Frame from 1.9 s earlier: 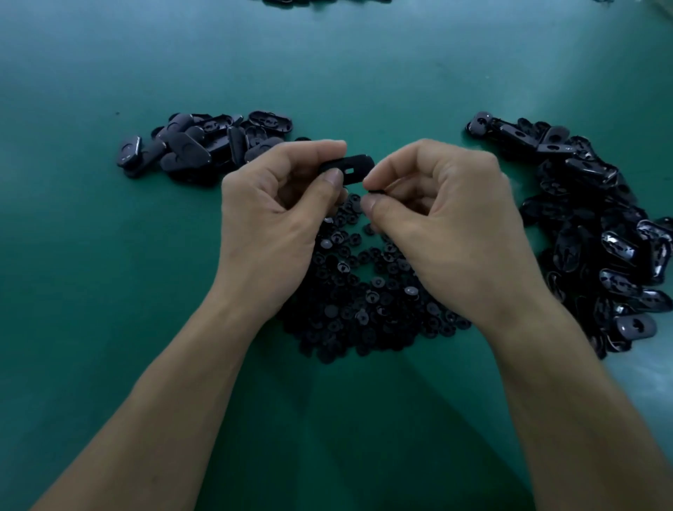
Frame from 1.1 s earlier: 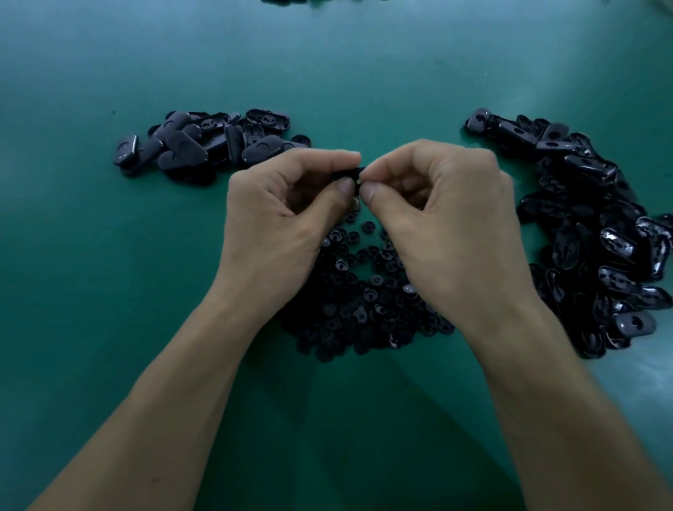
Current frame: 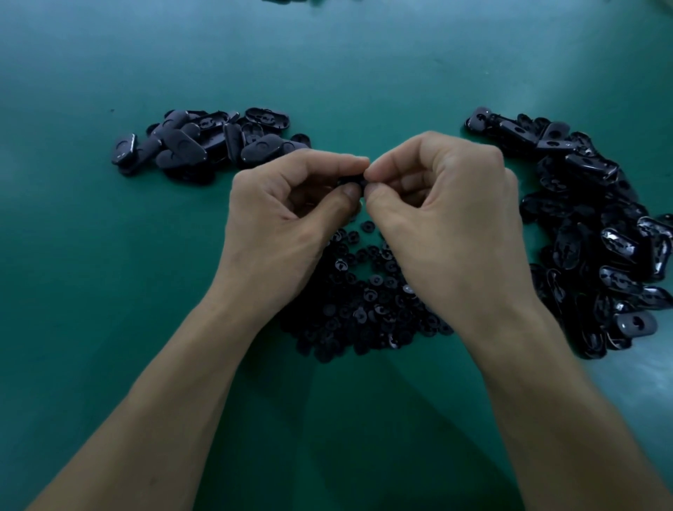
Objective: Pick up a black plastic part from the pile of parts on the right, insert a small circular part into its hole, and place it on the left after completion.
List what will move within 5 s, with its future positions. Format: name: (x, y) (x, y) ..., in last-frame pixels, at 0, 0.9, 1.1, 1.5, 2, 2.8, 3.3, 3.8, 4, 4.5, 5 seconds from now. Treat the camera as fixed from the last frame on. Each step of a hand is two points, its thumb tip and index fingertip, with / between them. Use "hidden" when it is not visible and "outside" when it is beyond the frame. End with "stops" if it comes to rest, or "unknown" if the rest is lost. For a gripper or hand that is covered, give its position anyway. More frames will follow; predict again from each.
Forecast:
black oval plastic part: (350, 181) (353, 182) (354, 178) (359, 179) (355, 181) (295, 140) (257, 145) stops
small round black insert: (363, 183) (364, 186) hidden hidden hidden (293, 141) hidden hidden hidden hidden (258, 145)
black oval plastic part: hidden hidden hidden hidden hidden hidden hidden hidden hidden (464, 197) (364, 190)
left hand: (356, 191)/(367, 163) (355, 186)/(354, 162) (358, 183)/(355, 160) (359, 187)/(361, 157) (355, 186)/(357, 159) (294, 152)/(288, 127) (290, 157)/(232, 104) (322, 164)/(325, 152) (322, 165)/(328, 152) (321, 164)/(328, 153) (356, 175)/(352, 160)
right hand: (369, 181)/(362, 176) (368, 181)/(360, 157) (366, 180)/(358, 169) (368, 184)/(366, 179) (365, 183)/(363, 182) (424, 178)/(420, 153) (450, 233)/(455, 216) (455, 209)/(455, 192) (449, 228)/(462, 199) (467, 180)/(453, 184) (374, 181)/(366, 151)

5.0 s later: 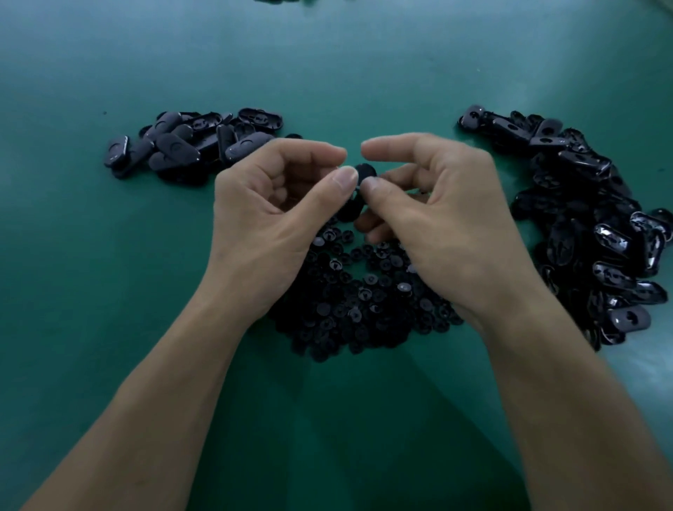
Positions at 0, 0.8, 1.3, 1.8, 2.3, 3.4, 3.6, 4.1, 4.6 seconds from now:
black oval plastic part: (357, 190) (366, 182) (333, 163) (335, 162) (329, 172) (333, 180) stops
small round black insert: hidden hidden hidden hidden hidden (380, 224) (380, 225) (389, 176) (387, 187)
left hand: (348, 174)/(344, 159) (358, 172)/(356, 166) (353, 173)/(327, 168) (342, 159)/(331, 150) (330, 149)/(317, 162) (338, 162)/(325, 152) stops
right hand: (366, 180)/(359, 150) (392, 150)/(385, 164) (371, 222)/(374, 222) (384, 229)/(386, 221) (400, 200)/(379, 199) (376, 214)/(383, 214) (376, 217)/(386, 220) (379, 178)/(381, 168) (374, 192)/(370, 181)

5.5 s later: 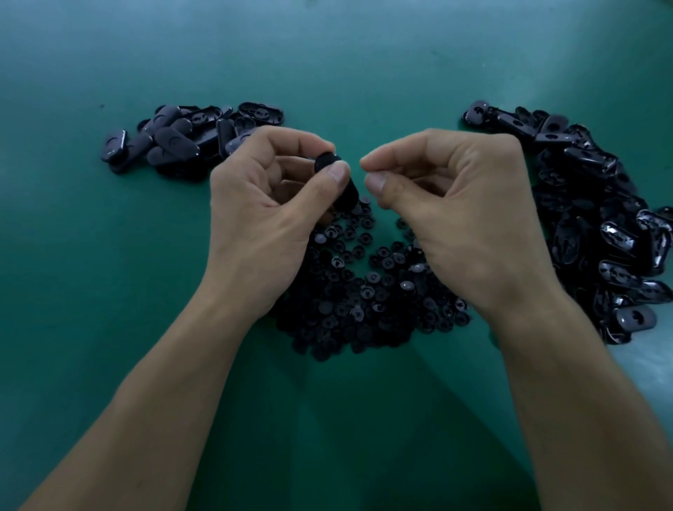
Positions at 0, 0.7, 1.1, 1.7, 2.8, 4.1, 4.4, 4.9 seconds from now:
black oval plastic part: (338, 180) (340, 175) (341, 178) (344, 179) (333, 173) (348, 181) (345, 186) (276, 130)
small round black insert: (370, 172) (356, 178) (354, 182) (356, 184) (347, 181) (355, 186) (351, 188) (295, 159)
left hand: (346, 164)/(331, 154) (351, 173)/(331, 156) (349, 181)/(335, 170) (349, 185)/(337, 174) (345, 182)/(327, 152) (355, 193)/(343, 171) (350, 191)/(334, 168) (275, 147)/(271, 129)
right hand: (366, 173)/(362, 162) (358, 181)/(353, 178) (357, 185)/(352, 180) (361, 184)/(351, 178) (356, 175)/(335, 159) (360, 184)/(358, 183) (358, 191)/(347, 185) (432, 193)/(453, 148)

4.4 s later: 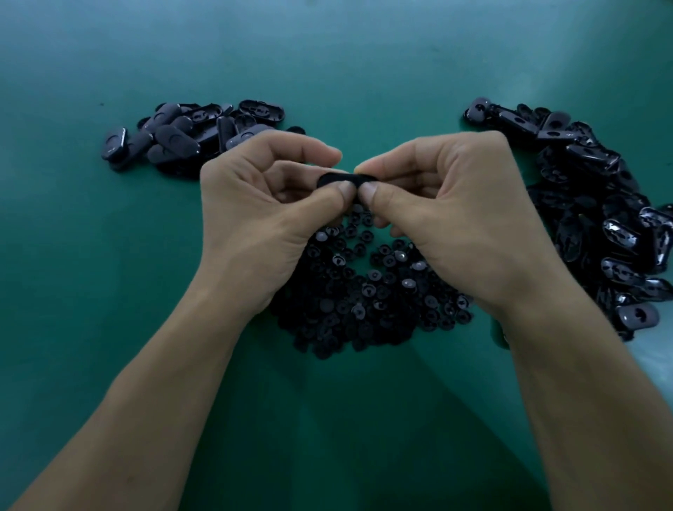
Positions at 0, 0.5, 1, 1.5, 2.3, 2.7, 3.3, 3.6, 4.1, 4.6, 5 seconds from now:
black oval plastic part: (348, 182) (279, 126) (233, 124) stops
small round black insert: (354, 184) (298, 155) (234, 122) stops
black oval plastic part: hidden hidden hidden hidden (481, 187) (468, 178) (444, 188) (453, 178) (371, 201) (364, 179) (336, 158)
left hand: (353, 188)/(337, 164) (277, 144)/(273, 125) (268, 144)/(204, 116) (296, 147)/(295, 133) (308, 152)/(312, 141) (311, 152)/(314, 143) (338, 151)/(329, 132) (339, 152)/(331, 135) (362, 169)/(359, 154) (350, 163)/(350, 150) (322, 150)/(319, 132)
right hand: (361, 188)/(350, 181) (435, 190)/(456, 145) (460, 190)/(477, 156) (469, 187)/(469, 152) (469, 191)/(456, 163) (475, 176)/(458, 150) (443, 183)/(428, 146) (446, 169)/(440, 122) (368, 194)/(368, 139) (375, 177)/(370, 170) (353, 217)/(366, 199)

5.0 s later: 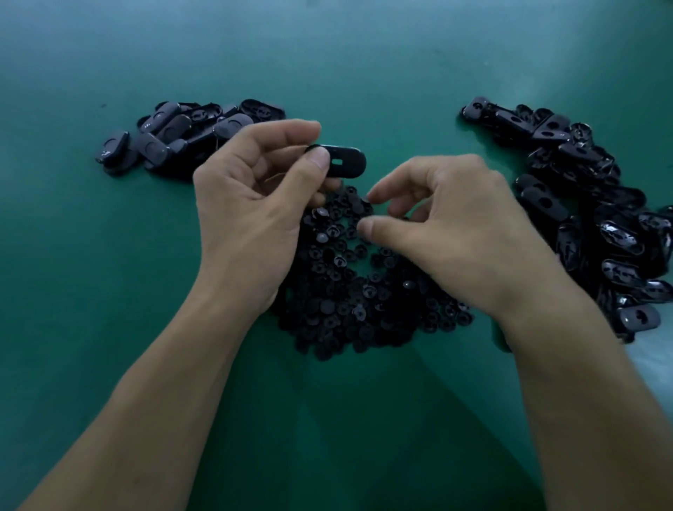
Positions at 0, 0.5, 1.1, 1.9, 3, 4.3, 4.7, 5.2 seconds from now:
black oval plastic part: (336, 161) (339, 162) (338, 163) (342, 166) (347, 177) (357, 179) stops
small round black insert: hidden (358, 225) (369, 191) (380, 153) (359, 181) (367, 186) stops
left hand: (323, 153)/(320, 136) (324, 152)/(325, 136) (325, 149)/(323, 137) (331, 157)/(329, 143) (356, 188)/(351, 165) (363, 185)/(359, 155) (362, 187)/(358, 156) (358, 186)/(348, 158)
right hand: (353, 220)/(367, 202) (354, 226)/(354, 223) (373, 192)/(372, 196) (374, 159)/(378, 143) (366, 179)/(358, 178) (367, 186)/(365, 185) (368, 185)/(370, 184) (364, 186)/(361, 182)

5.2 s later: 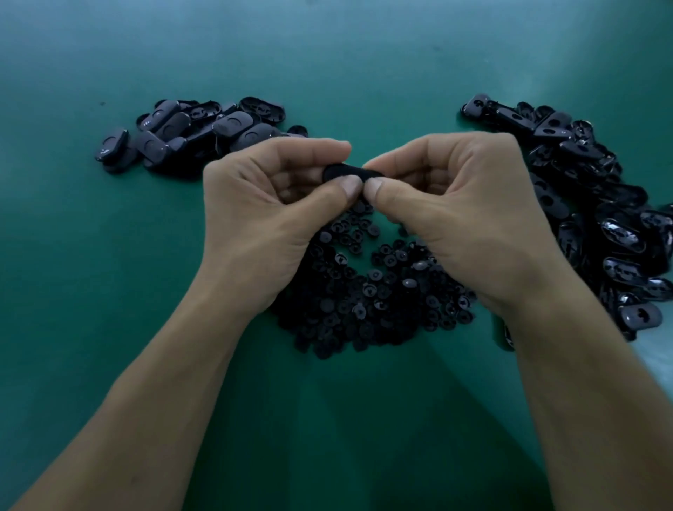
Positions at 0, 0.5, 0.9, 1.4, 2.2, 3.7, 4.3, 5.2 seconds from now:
black oval plastic part: (352, 175) (353, 175) (348, 181) (301, 141) hidden (231, 126) stops
small round black insert: (362, 182) (359, 180) (358, 186) hidden hidden (231, 125) stops
black oval plastic part: hidden hidden hidden hidden (442, 195) (367, 175) (346, 176) (339, 163)
left hand: (357, 183)/(347, 154) (356, 181)/(348, 151) (355, 185)/(346, 164) (296, 147)/(305, 132) (311, 150)/(296, 105) (355, 165)/(351, 155) (334, 151)/(333, 150) (325, 146)/(322, 147)
right hand: (363, 183)/(360, 179) (362, 184)/(362, 176) (359, 188)/(360, 183) (396, 173)/(400, 151) (427, 187)/(430, 171) (386, 147)/(378, 140) (323, 261)/(341, 232) (366, 183)/(373, 188)

